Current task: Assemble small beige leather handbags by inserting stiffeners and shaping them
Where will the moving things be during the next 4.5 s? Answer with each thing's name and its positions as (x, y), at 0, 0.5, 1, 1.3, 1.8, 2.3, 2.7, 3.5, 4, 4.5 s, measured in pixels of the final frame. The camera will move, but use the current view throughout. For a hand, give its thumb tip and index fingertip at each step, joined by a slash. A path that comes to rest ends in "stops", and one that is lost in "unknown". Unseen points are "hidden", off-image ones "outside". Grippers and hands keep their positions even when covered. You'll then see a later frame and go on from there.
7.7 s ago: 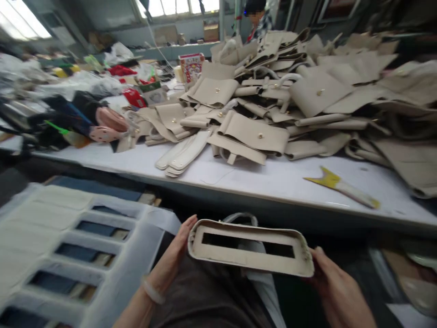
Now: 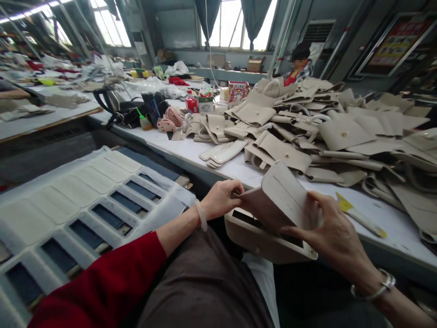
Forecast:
beige leather handbag body: (266, 242) (267, 239) (257, 230) (258, 233) (259, 230) (257, 228) (260, 231) (263, 235) (264, 238) (271, 241)
cream stiffener with fabric lining: (283, 200) (273, 216) (264, 214) (265, 217) (261, 219) (265, 218) (268, 221) (271, 224) (272, 226) (278, 231)
left hand: (244, 202)/(242, 199) (226, 200)/(230, 197) (223, 202)/(238, 202) (224, 203)/(236, 205) (226, 201)/(240, 202) (225, 200)/(240, 202) (225, 202)/(239, 203) stops
right hand: (285, 222)/(307, 194) (274, 230)/(275, 203) (269, 232)/(268, 204) (265, 228)/(264, 205) (268, 236)/(260, 214) (246, 213)/(240, 210) (244, 221)/(240, 214) (238, 216)/(236, 213) (235, 215)/(235, 214) (236, 219)/(236, 211)

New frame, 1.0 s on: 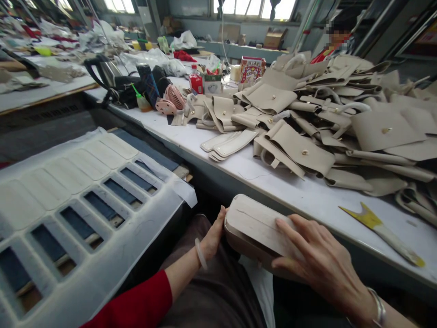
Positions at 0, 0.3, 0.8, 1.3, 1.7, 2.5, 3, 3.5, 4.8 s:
beige leather handbag body: (263, 250) (264, 252) (265, 247) (262, 246) (266, 249) (270, 254) (271, 259) (279, 263) (283, 258)
cream stiffener with fabric lining: (273, 230) (274, 232) (269, 232) (275, 237) (279, 239) (282, 243) (283, 246) (290, 251) (290, 248)
left hand: (223, 206)/(241, 206) (224, 208)/(239, 209) (227, 205)/(244, 206) (225, 204)/(244, 206) (226, 205)/(242, 208) (228, 204)/(243, 209) (227, 205)/(240, 206) (228, 207)/(240, 208) (237, 212)/(243, 206)
right hand: (278, 252)/(281, 218) (273, 244)/(275, 217) (275, 256)/(267, 226) (250, 226)/(243, 220) (247, 233)/(242, 225) (241, 226)/(238, 223) (236, 225)/(236, 223) (238, 229)/(238, 220) (240, 227)/(240, 211)

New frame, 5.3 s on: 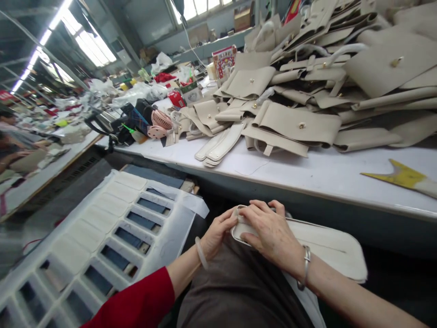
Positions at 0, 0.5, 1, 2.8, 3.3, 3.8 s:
beige leather handbag body: (297, 260) (297, 251) (292, 250) (281, 256) (279, 256) (276, 254)
cream stiffener with fabric lining: (300, 244) (303, 240) (300, 236) (282, 240) (279, 241) (276, 239)
left hand: (238, 217)/(244, 208) (271, 233)/(298, 233) (359, 290)/(369, 264) (352, 242)/(379, 247) (348, 238)/(360, 245) (348, 238)/(358, 243)
right hand: (245, 230)/(239, 218) (377, 233)/(362, 237) (352, 229)/(306, 233) (334, 237)/(310, 228) (331, 237)/(313, 227) unknown

